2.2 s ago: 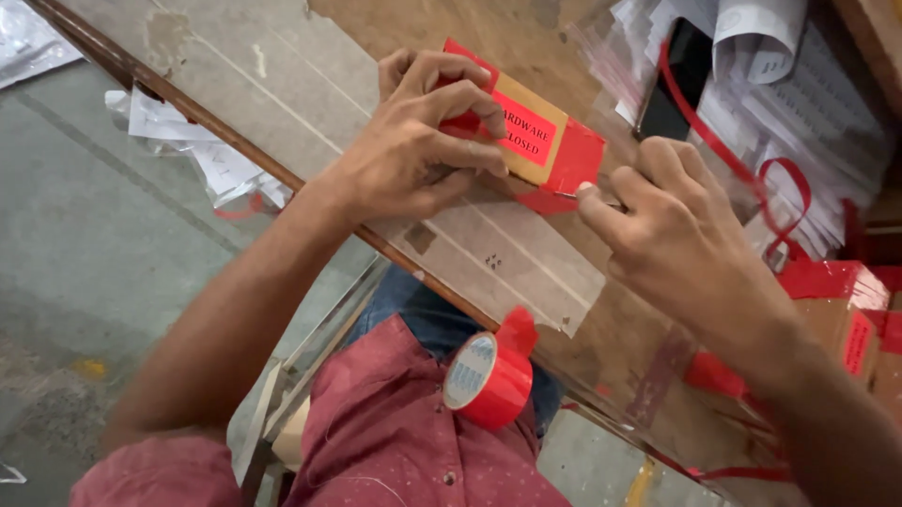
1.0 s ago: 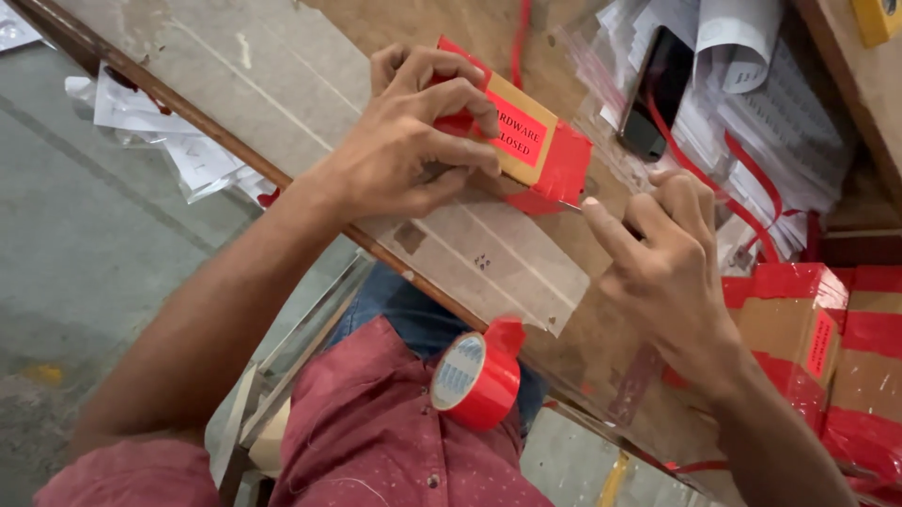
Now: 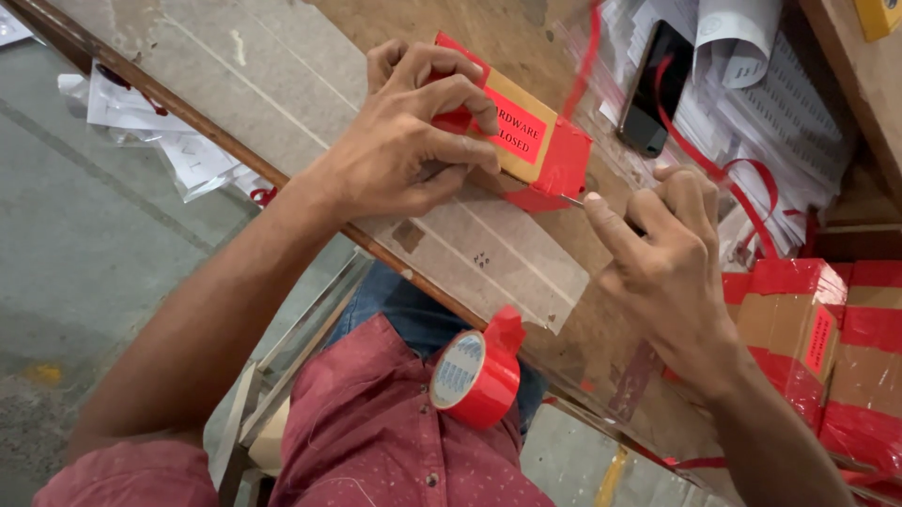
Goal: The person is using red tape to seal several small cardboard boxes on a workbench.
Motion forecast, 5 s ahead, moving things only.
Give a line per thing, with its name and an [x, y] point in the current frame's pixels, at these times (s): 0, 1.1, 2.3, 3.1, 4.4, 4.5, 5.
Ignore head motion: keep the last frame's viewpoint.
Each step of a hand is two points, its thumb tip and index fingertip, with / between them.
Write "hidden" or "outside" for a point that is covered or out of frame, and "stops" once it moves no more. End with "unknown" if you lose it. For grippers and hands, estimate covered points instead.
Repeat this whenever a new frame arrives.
small cardboard box with red tape and label: [506, 125] [513, 123] [504, 130] [499, 123] [495, 133] [496, 135] [562, 163]
thin metal cutter blade: [574, 200] [566, 195] [554, 201] hidden [487, 156] [488, 158] [612, 217]
left hand: [458, 173]/[490, 168] [456, 171]/[489, 157] [449, 170]/[476, 162] [492, 181]/[494, 155] [444, 183]/[439, 28] [445, 185]/[435, 30] [530, 294]/[508, 156]
right hand: [620, 242]/[587, 196] [597, 240]/[588, 201] [579, 218]/[577, 217] [590, 228]/[575, 194] [531, 175]/[507, 160] [533, 178]/[508, 161] [645, 236]/[638, 207]

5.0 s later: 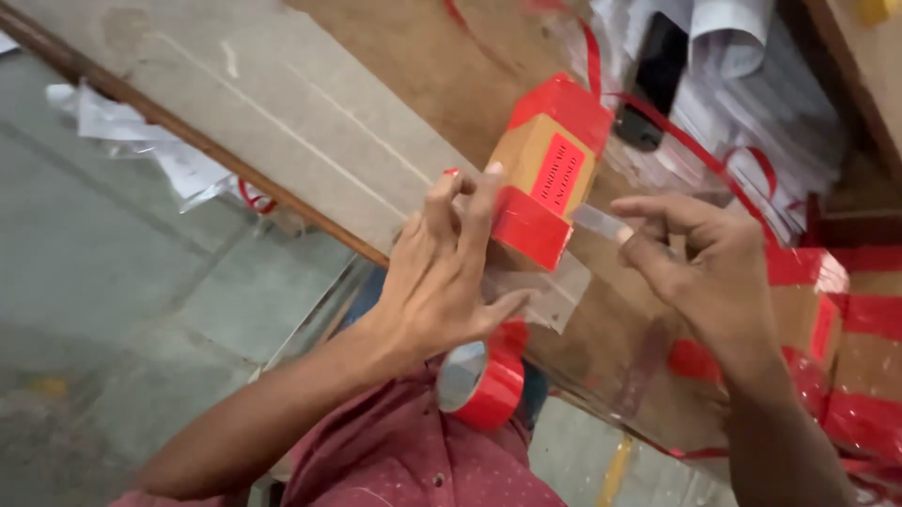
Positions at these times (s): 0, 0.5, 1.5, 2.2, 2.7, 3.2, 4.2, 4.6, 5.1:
small cardboard box with red tape and label: [547, 172] [562, 175] [561, 176] [563, 187] [557, 150] [507, 129] [470, 114] [470, 111] [455, 114]
thin metal cutter blade: [599, 221] [623, 236] [605, 269] [605, 283] [663, 218] [613, 169] [550, 174] [515, 170] [564, 174]
left hand: [522, 301]/[493, 168] [546, 278]/[561, 209] [547, 277]/[569, 217] [542, 281]/[565, 221] [461, 175]/[515, 118] [503, 197]/[519, 165] [465, 176]/[494, 152] [466, 177]/[493, 151] [456, 177]/[481, 153]
right hand: [633, 239]/[624, 211] [647, 249]/[642, 229] [621, 279]/[600, 265] [624, 301]/[595, 283] [668, 261]/[694, 210] [639, 176]/[643, 167] [597, 188]/[587, 174] [568, 192]/[545, 148] [577, 200]/[555, 159]

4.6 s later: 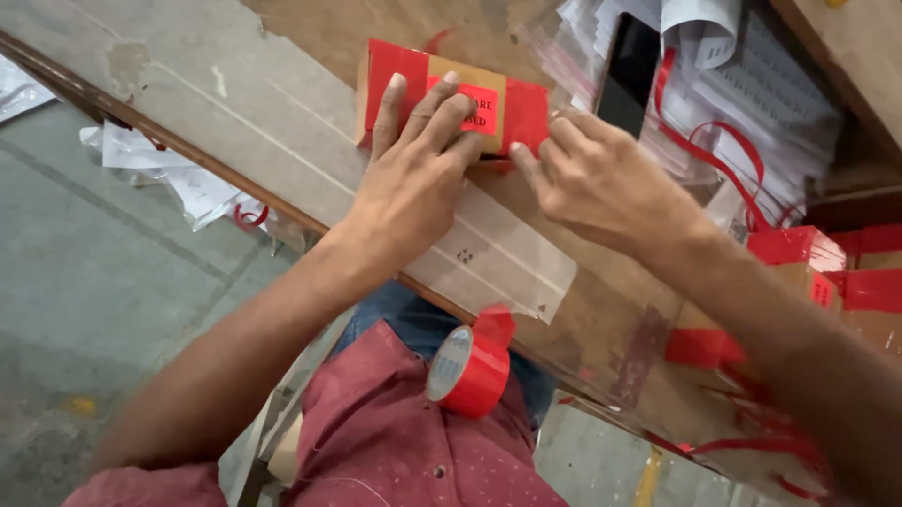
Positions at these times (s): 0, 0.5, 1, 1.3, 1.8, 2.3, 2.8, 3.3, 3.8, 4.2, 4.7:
small cardboard box with red tape and label: [452, 107] [435, 110] [430, 123] [465, 108] [462, 92] [466, 94] [469, 96] [468, 98] [480, 104] [498, 97] [489, 95]
thin metal cutter blade: [498, 158] [545, 159] [586, 160] [572, 196] stops
left hand: [453, 169]/[477, 143] [444, 170]/[465, 145] [445, 182]/[460, 159] [441, 185]/[475, 147] [442, 186]/[482, 148] [452, 189]/[488, 158] [460, 191]/[486, 166] [443, 188]/[487, 163] [455, 186]/[477, 140] [419, 122]/[443, 96] [426, 145]/[432, 112]
right hand: [549, 175]/[524, 135] [558, 182]/[535, 145] [613, 189]/[586, 168] [582, 166]/[592, 123] [500, 150]/[490, 71] [514, 164]/[483, 81] [498, 160]/[483, 55] [532, 143]/[483, 75] [521, 162]/[491, 110] [522, 162]/[485, 99] [514, 193]/[478, 127]

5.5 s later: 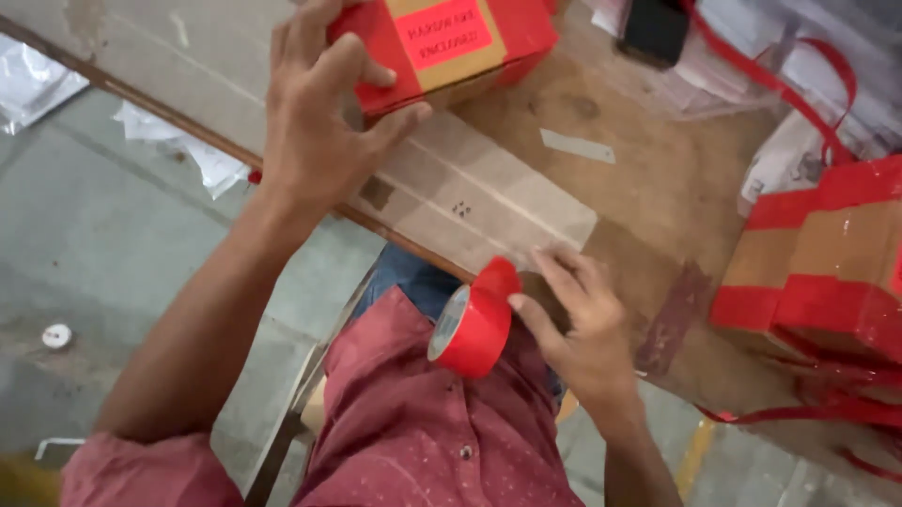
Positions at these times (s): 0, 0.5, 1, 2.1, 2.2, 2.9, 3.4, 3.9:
small cardboard box with red tape and label: [444, 42] [433, 44] [371, 52] [405, 37] [413, 31] outside [459, 35] [464, 24]
roll of red tape: [469, 331] [460, 330] [430, 252] [439, 161] [434, 159] [433, 160] [428, 159] [462, 148]
left hand: [409, 118]/[368, 89] [398, 131]/[386, 83] [488, 328]/[433, 155] [477, 169]/[394, 164] [471, 168]/[400, 159] [482, 184]/[371, 154] [388, 149]/[427, 47] [438, 148]/[439, 44]
right hand: [522, 292]/[541, 250] [533, 302]/[519, 288] [491, 230]/[465, 206] [388, 55]/outside [381, 2]/outside [411, 65]/outside [434, 166]/[419, 100] [488, 144]/[449, 87]

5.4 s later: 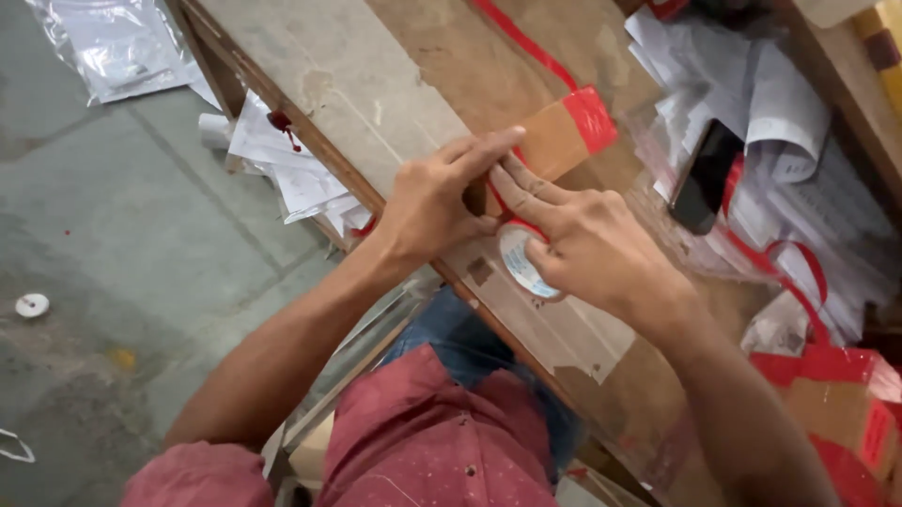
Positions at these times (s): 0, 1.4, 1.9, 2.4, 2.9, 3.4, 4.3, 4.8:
small cardboard box with red tape and label: [543, 148] [566, 150] [559, 153] [558, 161] [557, 159] [550, 161] [541, 158] [583, 178]
roll of red tape: [533, 259] [530, 238] [528, 248] [521, 252] [520, 260] [521, 261] [521, 263] [515, 277]
thin metal cutter blade: hidden hidden [557, 190] [545, 195] [522, 198] [519, 197] [517, 190] [542, 221]
left hand: [497, 226]/[517, 129] [490, 196]/[530, 190] [490, 221]/[526, 204] [487, 219]/[518, 204] [499, 224]/[525, 211] [511, 222]/[522, 212] [506, 226]/[513, 180] [497, 230]/[512, 223]
right hand: [533, 242]/[496, 174] [607, 370]/[599, 359] [592, 200]/[587, 181] [570, 205]/[570, 185] [550, 215]/[567, 210] [547, 202]/[563, 198] [549, 215]/[551, 192] [575, 236]/[566, 221]

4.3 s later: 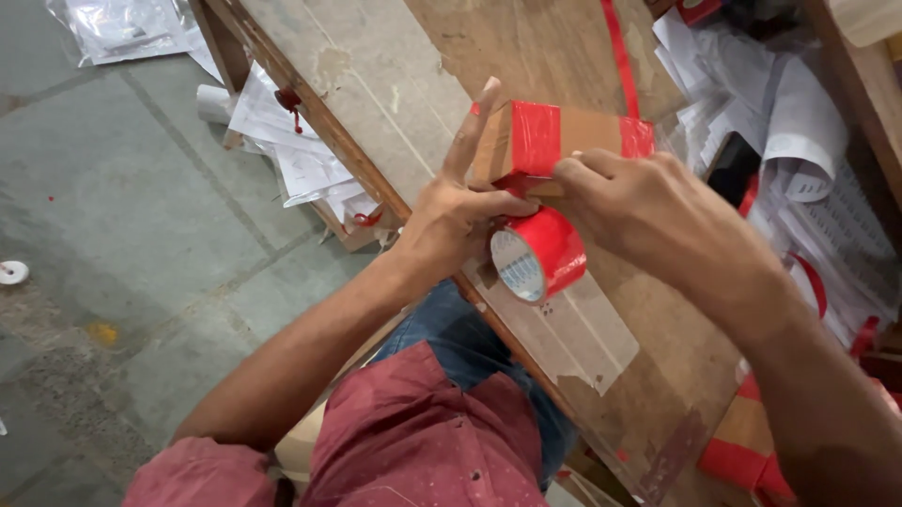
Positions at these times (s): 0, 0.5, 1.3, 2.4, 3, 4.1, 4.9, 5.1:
small cardboard box with red tape and label: [567, 145] [609, 168] [609, 168] [609, 168] [609, 168] [568, 214] [566, 208] [553, 201]
roll of red tape: [537, 253] [530, 268] [548, 342] [591, 340] [594, 321] [592, 310] [592, 304] [622, 287]
thin metal cutter blade: [538, 177] [561, 211] [590, 256] hidden [650, 293] hidden hidden hidden
left hand: [524, 215]/[535, 166] [514, 219]/[530, 212] [535, 261]/[560, 289] [591, 291]/[628, 298] [595, 283]/[645, 252] [606, 232]/[612, 211] [538, 252]/[625, 182] [562, 254]/[598, 159]
right hand: [569, 206]/[573, 181] [595, 229]/[587, 212] [600, 255]/[637, 205] [619, 329]/[618, 273] [588, 327]/[584, 319] [589, 291]/[577, 277] [591, 283]/[579, 270] [625, 265]/[609, 251]

